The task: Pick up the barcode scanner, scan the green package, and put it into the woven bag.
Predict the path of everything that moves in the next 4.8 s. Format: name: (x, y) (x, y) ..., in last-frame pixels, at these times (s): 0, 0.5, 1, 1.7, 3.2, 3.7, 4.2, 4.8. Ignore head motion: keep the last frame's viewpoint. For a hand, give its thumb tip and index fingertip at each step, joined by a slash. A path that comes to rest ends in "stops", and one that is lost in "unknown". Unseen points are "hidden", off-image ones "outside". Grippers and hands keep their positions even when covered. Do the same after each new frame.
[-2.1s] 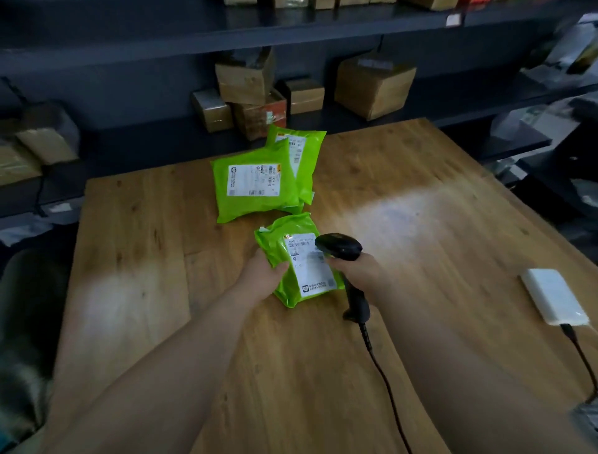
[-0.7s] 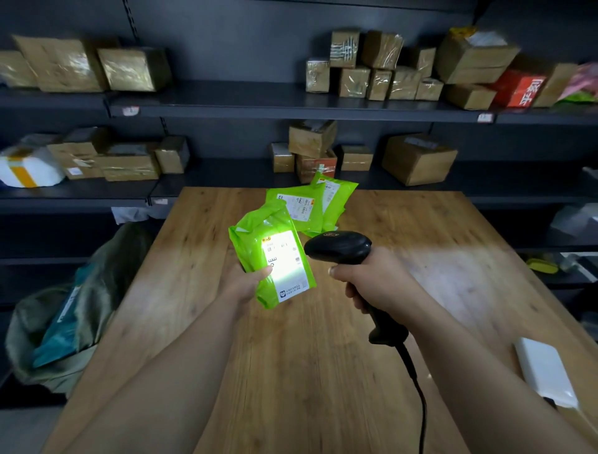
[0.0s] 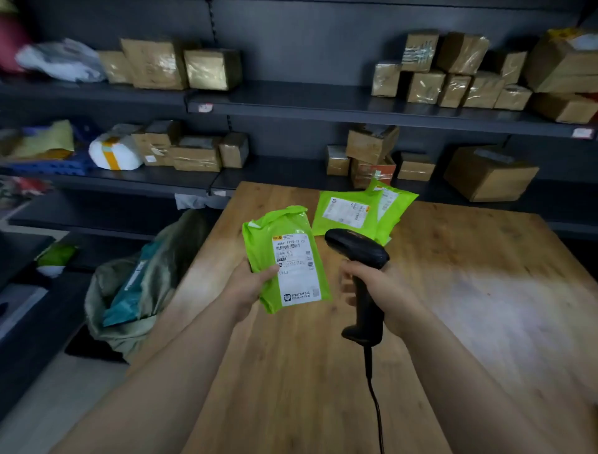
black barcode scanner: (365, 281) (172, 277) (67, 266) (138, 266) (73, 310) (145, 449) (343, 314) (391, 224)
green package: (285, 259) (147, 261) (61, 259) (133, 266) (129, 270) stops
grey-green woven bag: (145, 286) (145, 286) (145, 286) (178, 284) (150, 281) stops
left hand: (279, 268)/(278, 258) (111, 265)/(120, 260) (24, 253)/(34, 255) (98, 271)/(104, 271) (101, 253)/(115, 252) (156, 332)/(176, 321) (273, 278)/(278, 272) (329, 215)/(328, 203)
right hand: (338, 265)/(340, 267) (145, 264)/(153, 269) (47, 256)/(54, 257) (127, 264)/(133, 266) (73, 303)/(62, 312) (140, 414)/(146, 424) (325, 294)/(329, 300) (375, 210)/(380, 215)

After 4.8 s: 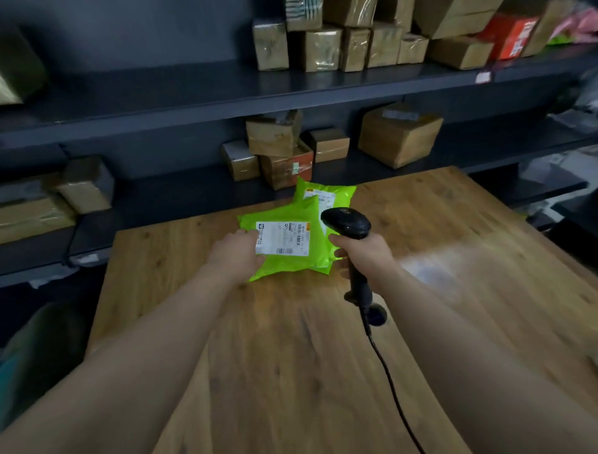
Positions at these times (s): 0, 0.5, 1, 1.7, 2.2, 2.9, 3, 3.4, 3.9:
black barcode scanner: (354, 251) (344, 251) (335, 250) (282, 382) (338, 429) (369, 423) (358, 412) (206, 432) outside
green package: (283, 241) (286, 248) (264, 265) (205, 332) (222, 345) (230, 339) (225, 342) (110, 398) outside
left hand: (263, 255)/(255, 235) (283, 250)/(272, 222) (250, 270)/(248, 267) (203, 363)/(193, 345) (225, 378)/(215, 361) (227, 379)/(220, 358) (223, 381)/(217, 361) (58, 434)/(72, 416) outside
right hand: (328, 239)/(334, 242) (322, 241)/(329, 241) (309, 244)/(315, 246) (235, 366)/(250, 377) (281, 417)/(300, 430) (307, 416)/(327, 424) (297, 401)/(309, 407) (139, 431)/(159, 427) outside

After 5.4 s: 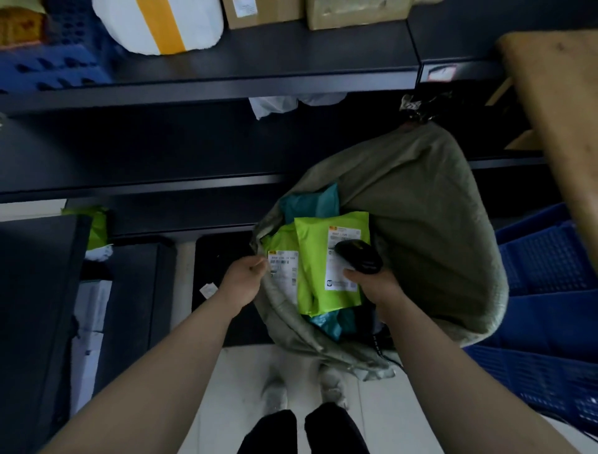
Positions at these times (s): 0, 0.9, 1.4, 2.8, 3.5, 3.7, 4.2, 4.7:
black barcode scanner: (364, 271) hidden hidden outside outside outside hidden hidden
green package: (332, 260) (361, 266) stops
grey-green woven bag: (383, 253) (337, 229) stops
left hand: (266, 262)/(268, 261) outside unknown

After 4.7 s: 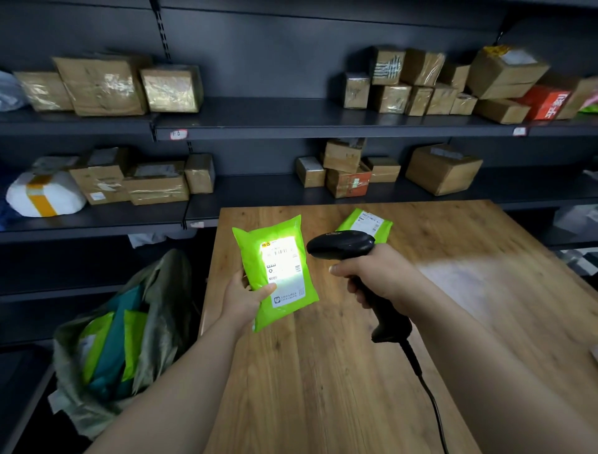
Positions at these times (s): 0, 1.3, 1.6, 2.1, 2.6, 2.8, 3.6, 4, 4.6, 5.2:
black barcode scanner: (363, 277) (163, 362) (38, 380) (66, 347) (129, 333) (128, 336) (80, 373) outside (406, 434) (442, 247)
green package: (276, 271) (100, 355) outside (42, 337) (121, 336) (120, 342) (126, 341) stops
grey-green woven bag: (123, 342) (123, 342) (123, 342) (123, 342) (158, 330) (168, 329) (140, 309) stops
left hand: (274, 288)/(262, 269) (82, 356)/(88, 357) outside (18, 343)/(24, 341) (76, 330)/(76, 328) (73, 331)/(78, 333) (52, 326)/(65, 319) (116, 348)/(132, 339) (287, 339)/(290, 329) (354, 238)/(349, 232)
right hand: (332, 271)/(338, 274) (126, 362)/(124, 360) outside/(7, 373) (41, 344)/(54, 343) (100, 336)/(143, 331) (106, 341)/(128, 341) (68, 363)/(73, 369) (118, 453)/outside (369, 404)/(382, 406) (424, 236)/(427, 239)

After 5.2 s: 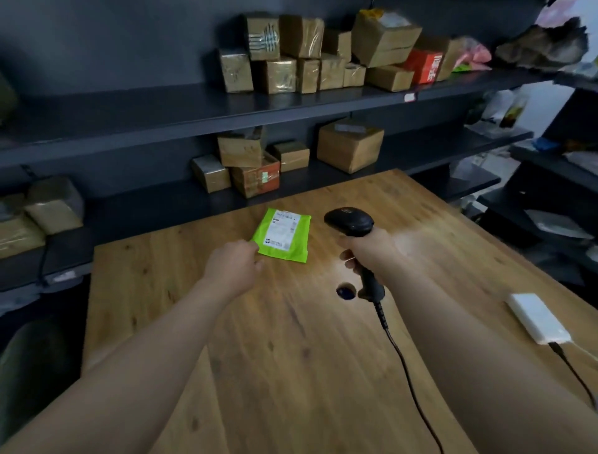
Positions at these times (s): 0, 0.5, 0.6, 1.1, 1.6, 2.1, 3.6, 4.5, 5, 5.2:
black barcode scanner: (360, 248) (324, 233) (320, 233) (325, 244) (332, 295) (333, 377) outside outside outside outside
green package: (282, 234) (286, 235) (285, 236) (287, 254) (244, 288) (221, 330) outside outside outside outside
grey-green woven bag: (36, 374) (36, 374) (36, 374) (36, 374) (36, 374) (36, 374) (36, 374) (48, 448) (112, 415) (90, 415)
left hand: (262, 257)/(255, 249) (269, 236)/(259, 228) (269, 234)/(261, 227) (278, 254)/(270, 252) (229, 300)/(221, 289) (203, 344)/(192, 328) outside outside outside outside
right hand: (338, 240)/(343, 242) (310, 225)/(314, 227) (305, 224)/(309, 227) (307, 238)/(308, 238) (293, 285)/(299, 290) (277, 367)/(296, 377) outside outside outside outside

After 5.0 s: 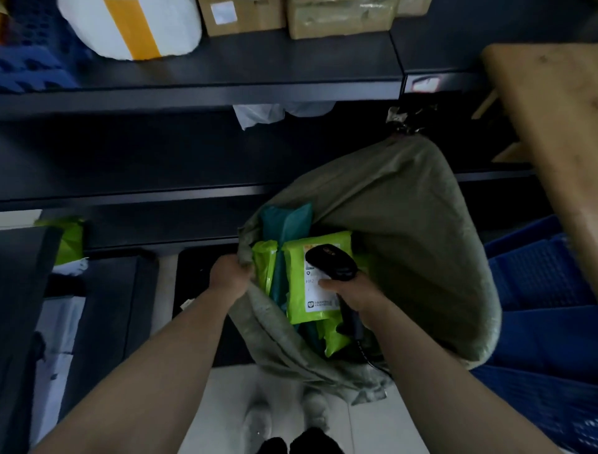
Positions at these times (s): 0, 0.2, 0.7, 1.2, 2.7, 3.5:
black barcode scanner: (339, 281) (346, 278) (360, 290) (413, 351) hidden outside
green package: (317, 276) (320, 271) (340, 273) (346, 328) hidden hidden
grey-green woven bag: (369, 267) (371, 261) (366, 265) (341, 267) (580, 336) (580, 336)
left hand: (254, 262)/(249, 270) (254, 251)/(256, 260) (255, 265)/(262, 272) (257, 289)/(267, 285) outside outside
right hand: (317, 285)/(326, 277) (324, 281)/(331, 273) (333, 291)/(344, 283) (377, 339)/(383, 332) unknown

